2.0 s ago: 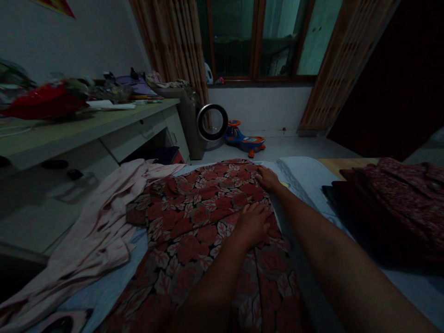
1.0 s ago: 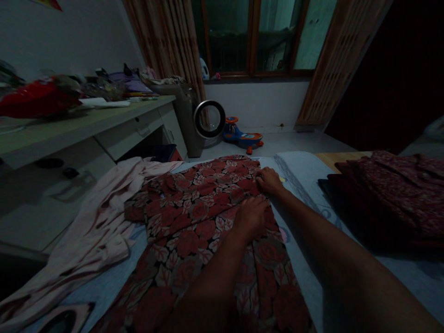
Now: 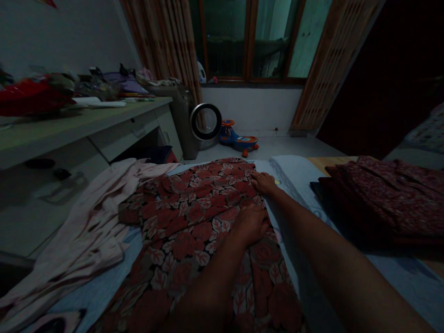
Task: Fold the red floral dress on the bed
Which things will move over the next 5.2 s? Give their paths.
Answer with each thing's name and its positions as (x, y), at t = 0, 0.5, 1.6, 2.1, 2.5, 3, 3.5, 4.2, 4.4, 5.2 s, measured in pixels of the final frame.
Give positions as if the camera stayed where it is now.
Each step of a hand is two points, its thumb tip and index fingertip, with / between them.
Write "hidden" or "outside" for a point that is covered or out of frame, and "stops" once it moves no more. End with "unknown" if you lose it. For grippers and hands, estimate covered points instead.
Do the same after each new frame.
red floral dress: (198, 227) (198, 227) (199, 231) (199, 234) (201, 237) (201, 241) (201, 245) (200, 253) (200, 265) (198, 270)
left hand: (268, 223)/(268, 222) (267, 224)/(269, 222) (261, 219)/(270, 213) (266, 221)/(269, 221) (273, 228)/(270, 218) (277, 233)/(273, 226) (279, 269)/(283, 256) (293, 294)/(292, 270) (297, 329)/(299, 323) outside
right hand: (252, 181)/(249, 175) (255, 177)/(254, 170) (268, 222)/(271, 203) (277, 248)/(268, 237) (290, 305)/(274, 273) outside/(294, 324) (298, 319)/(275, 285) outside outside outside

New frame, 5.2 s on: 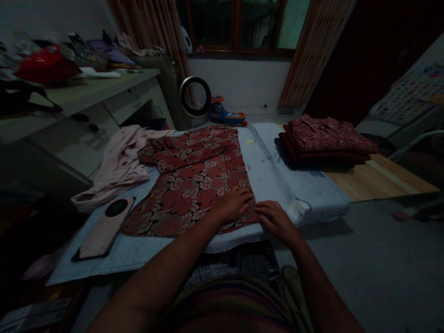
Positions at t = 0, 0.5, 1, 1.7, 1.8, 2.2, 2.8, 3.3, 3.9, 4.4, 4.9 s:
left hand: (247, 206)/(254, 199) (250, 209)/(256, 201) (250, 210)/(256, 201) (249, 211)/(256, 200) (249, 210)/(256, 200) (249, 210)/(256, 201) (249, 210)/(256, 201) (254, 213)/(260, 207) (261, 222)/(262, 216) stops
right hand: (260, 215)/(253, 212) (264, 219)/(255, 213) (273, 225)/(263, 226) (270, 223)/(257, 220) (271, 223)/(259, 222) (271, 222)/(266, 228) (271, 224)/(258, 221) (271, 204)/(264, 203) (248, 188)/(254, 173) (248, 188)/(253, 171) (252, 200)/(254, 179)

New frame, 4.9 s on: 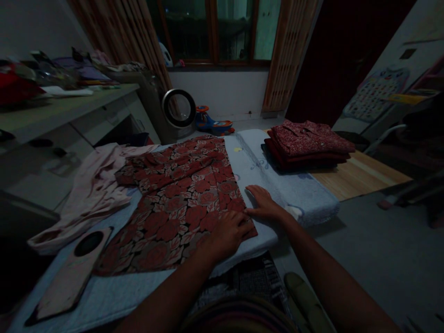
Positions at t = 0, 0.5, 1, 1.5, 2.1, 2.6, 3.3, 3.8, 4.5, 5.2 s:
left hand: (255, 236)/(255, 229) (256, 235)/(255, 228) (256, 235)/(255, 228) (255, 235)/(255, 229) (256, 236)/(255, 229) (256, 236)/(256, 229) (245, 231)/(252, 224) (242, 232)/(253, 222) (253, 235)/(257, 229) (248, 236)/(257, 227)
right hand: (245, 211)/(245, 189) (236, 191)/(240, 176) (235, 191)/(240, 176) (245, 214)/(246, 191) (241, 206)/(245, 185) (235, 187)/(243, 177) (245, 217)/(249, 192) (249, 231)/(253, 201) (237, 196)/(243, 181) (233, 171)/(240, 164)

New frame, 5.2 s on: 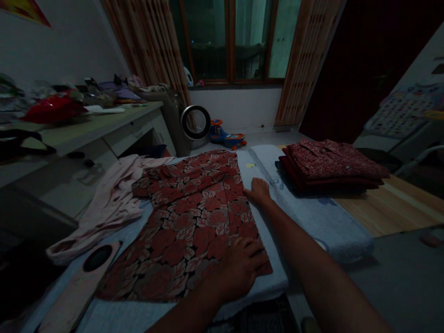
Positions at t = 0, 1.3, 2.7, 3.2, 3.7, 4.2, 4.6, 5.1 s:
left hand: (261, 271)/(272, 262) (245, 198)/(246, 200) (241, 194)/(244, 189) stops
right hand: (245, 189)/(252, 181) (239, 188)/(245, 174) (238, 178)/(234, 177) (236, 177)/(233, 169) (233, 169)/(232, 164) (234, 168)/(231, 161) (235, 165)/(234, 159) (237, 179)/(236, 170)

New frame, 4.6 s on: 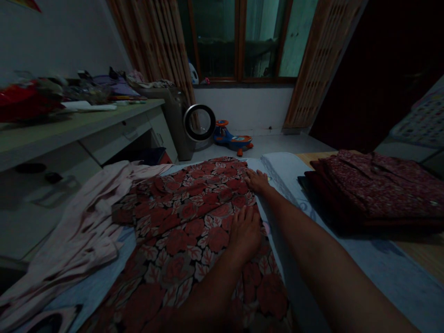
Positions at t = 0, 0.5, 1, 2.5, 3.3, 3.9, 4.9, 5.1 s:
red floral dress: (191, 228) (191, 230) (187, 233) (184, 243) (187, 250) (190, 248) (190, 234) (190, 233)
left hand: (258, 225)/(259, 212) (256, 224)/(257, 212) (253, 225)/(257, 213) (267, 233)/(265, 220) (269, 232)/(265, 221) (281, 289)/(283, 270) (281, 297)/(287, 271) (281, 297)/(286, 270)
right hand: (246, 178)/(244, 170) (249, 198)/(248, 185) (258, 222)/(259, 200) outside/(275, 300) outside (283, 249)/(268, 238) (251, 202)/(256, 192) (253, 194)/(258, 189)

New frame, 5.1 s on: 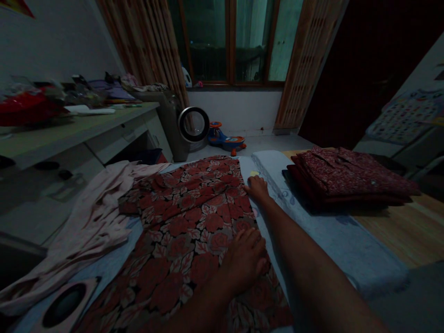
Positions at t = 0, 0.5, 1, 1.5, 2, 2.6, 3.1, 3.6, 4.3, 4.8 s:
left hand: (264, 261)/(269, 241) (266, 262)/(269, 242) (245, 199)/(248, 195) (248, 203)/(247, 193) (249, 203)/(248, 192) (245, 199)/(247, 192) (245, 201)/(244, 193) (245, 200)/(243, 189) (245, 200)/(247, 191) (245, 200)/(247, 192)
right hand: (244, 186)/(249, 182) (241, 184)/(248, 182) (243, 181)/(249, 181) (245, 179)/(242, 176) (237, 177)/(235, 171) (234, 170)/(232, 166) (234, 167)/(233, 161) (237, 164)/(235, 161) (234, 169)/(234, 162) (237, 170)/(235, 169)

